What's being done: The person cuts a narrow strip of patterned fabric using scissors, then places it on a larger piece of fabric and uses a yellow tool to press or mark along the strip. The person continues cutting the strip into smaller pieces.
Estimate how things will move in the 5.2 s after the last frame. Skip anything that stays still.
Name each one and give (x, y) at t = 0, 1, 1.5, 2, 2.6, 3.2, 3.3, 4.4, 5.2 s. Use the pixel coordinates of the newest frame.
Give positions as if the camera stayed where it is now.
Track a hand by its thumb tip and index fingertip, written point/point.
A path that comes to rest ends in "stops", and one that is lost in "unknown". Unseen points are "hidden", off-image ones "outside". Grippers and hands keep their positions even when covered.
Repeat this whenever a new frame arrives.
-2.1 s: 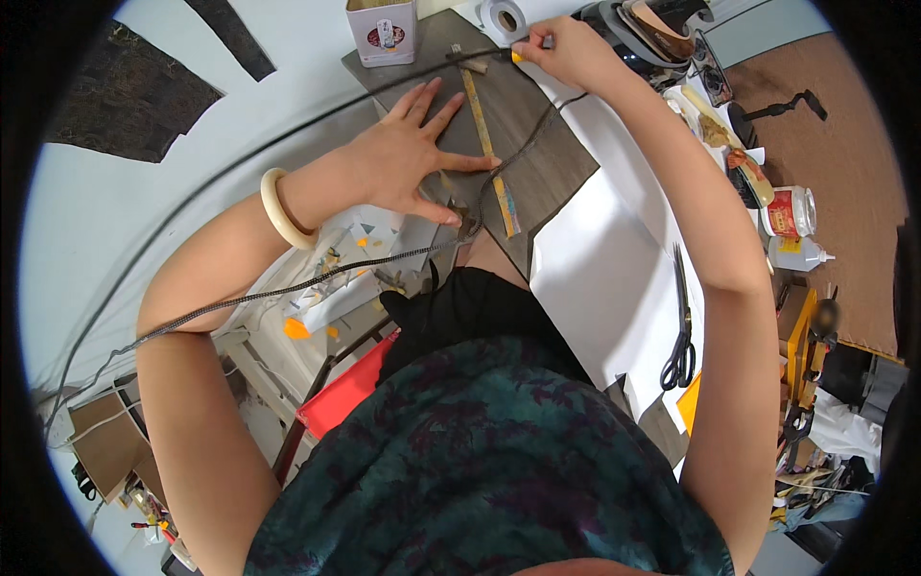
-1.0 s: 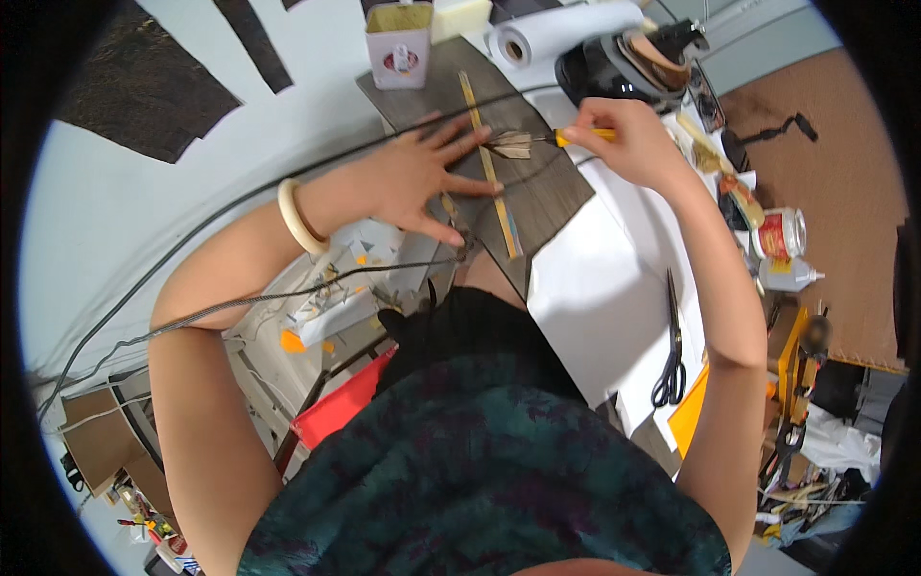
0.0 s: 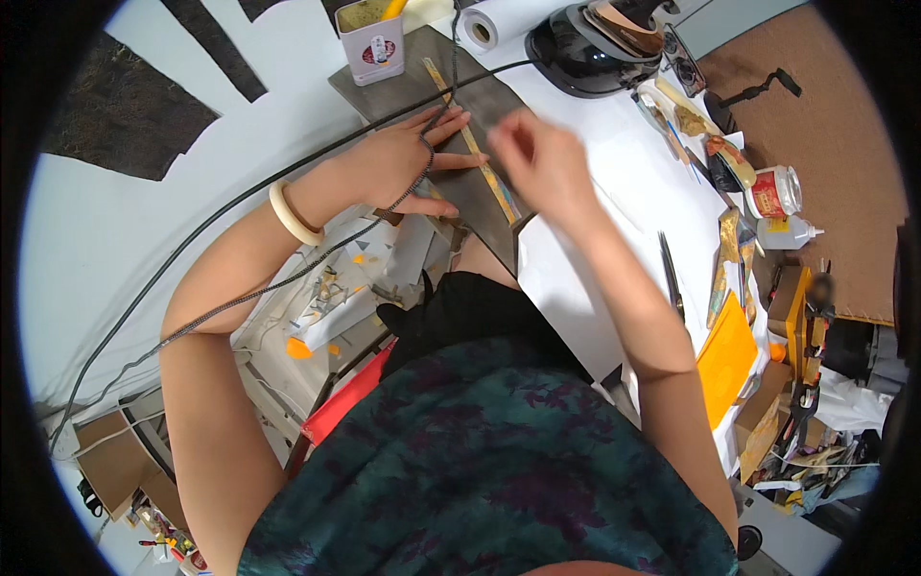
narrow gold patterned fabric strip: (472, 143) (470, 144) (473, 148) (476, 150) (477, 152) (476, 152) (476, 152) (469, 130) (464, 122)
left hand: (447, 209)/(482, 156) (470, 207)/(469, 142) (463, 222)/(481, 156) (461, 225)/(484, 158) (465, 229)/(481, 149) (463, 234)/(492, 169) (463, 235)/(493, 170) unknown
right hand: (493, 136)/(505, 135) (501, 213)/(499, 185) (513, 223)/(502, 190) (507, 226)/(506, 200) (507, 224)/(506, 201) (512, 223)/(506, 198) (512, 220)/(506, 197) (507, 201)/(504, 183) outside

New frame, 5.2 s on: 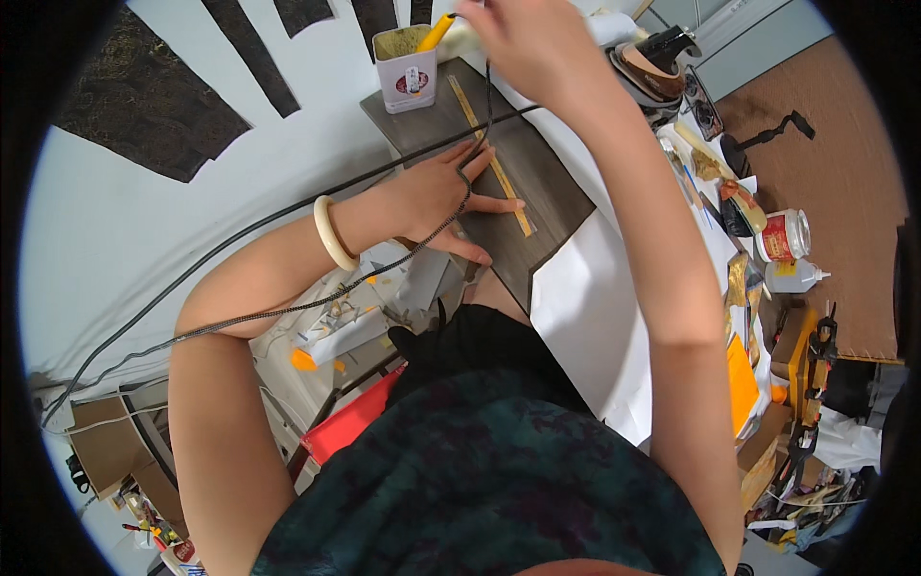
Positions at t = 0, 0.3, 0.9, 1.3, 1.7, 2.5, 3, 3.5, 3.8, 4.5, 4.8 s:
mini iron with yellow handle: (430, 40) (410, 46) (779, 196) (560, 168) (547, 169) (550, 176) (555, 185) (543, 157) (534, 133) (507, 89) (496, 79)
left hand: (484, 261)/(521, 203) (479, 260)/(516, 203) (455, 265)/(501, 213) (452, 266)/(496, 210) (453, 265)/(497, 212) (454, 267)/(497, 210) (453, 270)/(496, 209) (467, 269)/(498, 208) (469, 266)/(500, 210) (463, 264)/(499, 211) (461, 262)/(498, 208)
right hand: (463, 19)/(477, 15) (401, 45)/(419, 27) (793, 190)/(781, 192) (573, 164)/(589, 167) (556, 166)/(575, 171) (560, 174)/(581, 176) (564, 185)/(585, 186) (550, 153)/(574, 157) (540, 131)/(564, 135) (507, 85)/(529, 87) (497, 77)/(510, 71)

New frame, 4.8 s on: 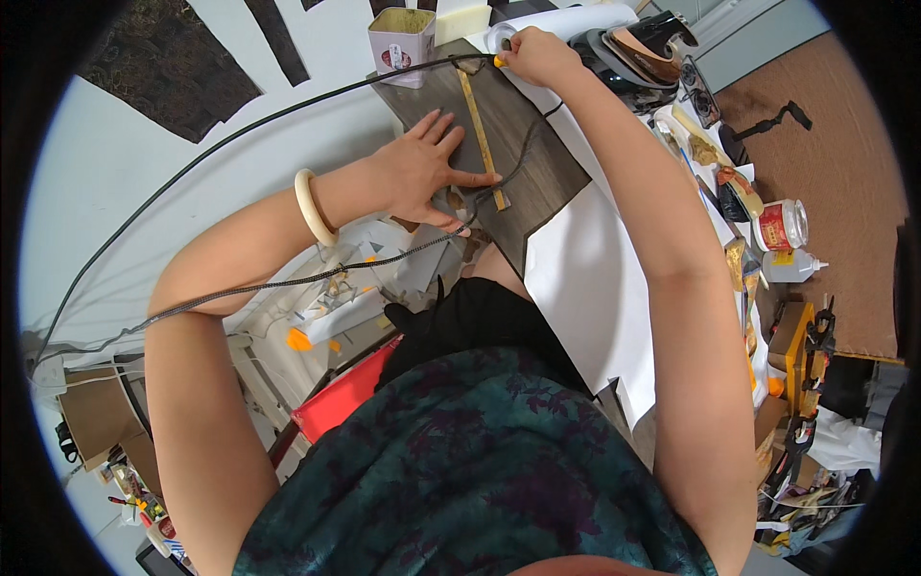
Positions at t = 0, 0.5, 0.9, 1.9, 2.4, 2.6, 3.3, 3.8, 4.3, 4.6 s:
mini iron with yellow handle: (498, 60) (569, 90) (422, 11) hidden hidden hidden hidden hidden hidden hidden
left hand: (458, 229)/(497, 179) (464, 235)/(498, 182) (467, 236)/(497, 184) (476, 232)/(505, 174) (478, 229)/(497, 166) (484, 225)/(504, 169) (493, 219)/(506, 164) (493, 233)/(514, 178) (494, 239)/(515, 180) (493, 244)/(513, 180)
right hand: (499, 58)/(512, 54) (569, 81)/(602, 89) outside unknown

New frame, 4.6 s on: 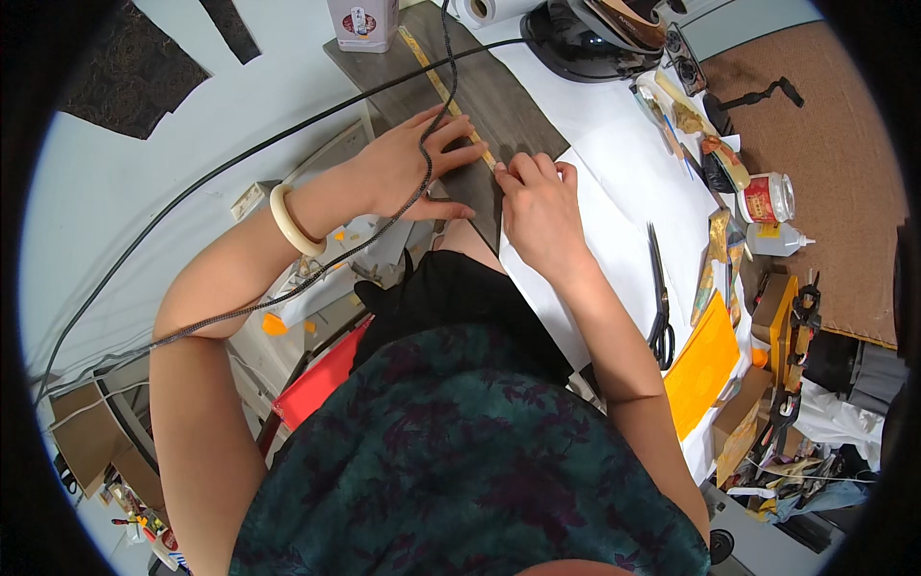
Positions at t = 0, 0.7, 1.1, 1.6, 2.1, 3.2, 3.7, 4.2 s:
mini iron with yellow handle: hidden outside outside (615, 143) (512, 121) (516, 145) (516, 158) (534, 143)
narrow gold patterned fabric strip: (453, 107) (445, 103) (459, 101) (426, 100) (426, 95) (427, 98) stops
left hand: (464, 217)/(484, 147) (463, 232)/(493, 160) (462, 228)/(496, 162) (417, 218)/(452, 161) (415, 223)/(452, 168) (410, 216)/(450, 147) (410, 191)/(444, 132) (413, 186)/(440, 126)
right hand: (508, 191)/(503, 172) outside outside (633, 134)/(653, 152) (519, 114)/(547, 118) (523, 142)/(551, 149) (522, 156)/(548, 165) (538, 142)/(567, 151)

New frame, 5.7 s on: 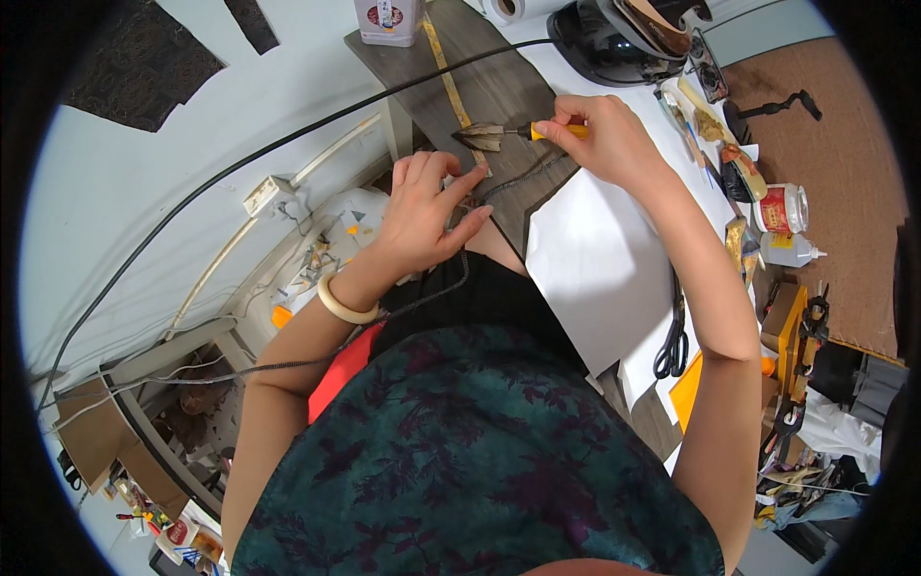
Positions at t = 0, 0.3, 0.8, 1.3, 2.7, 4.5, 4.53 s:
mini iron with yellow handle: (532, 131) (536, 139) (541, 154) (525, 108) (505, 75) outside outside
narrow gold patterned fabric strip: (456, 98) (454, 97) (457, 105) (458, 108) (460, 116) (465, 128) (465, 128)
left hand: (484, 213)/(486, 170) (485, 219)/(483, 176) (485, 233)/(490, 188) (492, 239)/(491, 191) (500, 260)/(506, 207) (465, 203)/(456, 219) (462, 202)/(456, 218)
right hand: (538, 131)/(570, 136) (542, 137)/(573, 143) (549, 151)/(579, 154) (531, 108)/(563, 114) (510, 69)/(543, 77) (467, 4)/(484, 9) (481, 51)/(496, 49)

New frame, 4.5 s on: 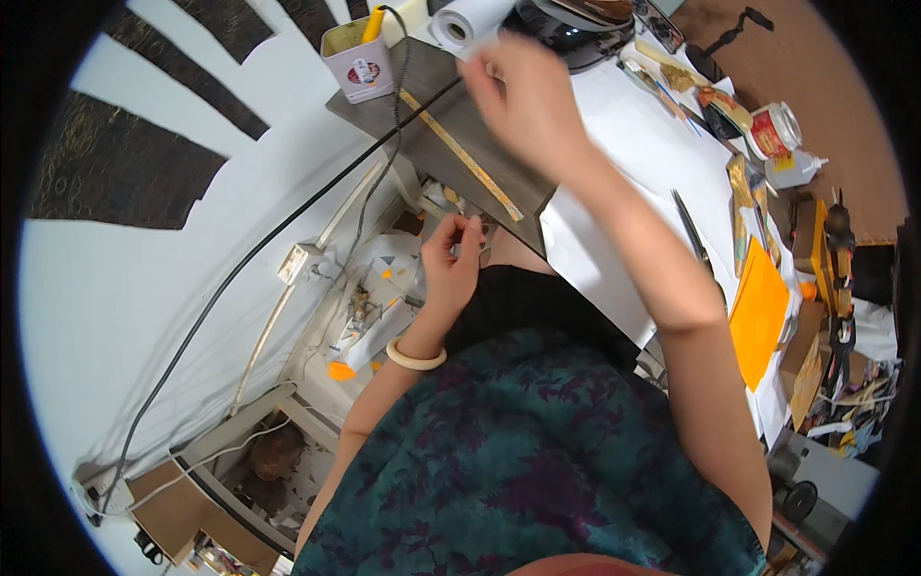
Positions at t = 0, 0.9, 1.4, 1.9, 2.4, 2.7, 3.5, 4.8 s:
narrow gold patterned fabric strip: (462, 154) (593, 276) (696, 286) (699, 279) (700, 280) (701, 284) (702, 284) (689, 281)
black tailor scissors: (695, 242) (695, 242) (685, 245) (709, 254) (718, 351) (714, 357) stops
left hand: (478, 221)/(476, 236) (579, 239)/(589, 251) (696, 272)/(700, 267) (688, 263)/(695, 266) (688, 279)/(701, 281) (690, 281)/(703, 290) (695, 290)/(706, 298) (678, 282)/(694, 299)
right hand: (450, 84)/(463, 77) (638, 338)/(646, 330) (703, 296)/(710, 281) (717, 317)/(737, 294) (713, 403)/(744, 385) (710, 412)/(741, 386) (708, 409)/(740, 383) (716, 401)/(745, 384)

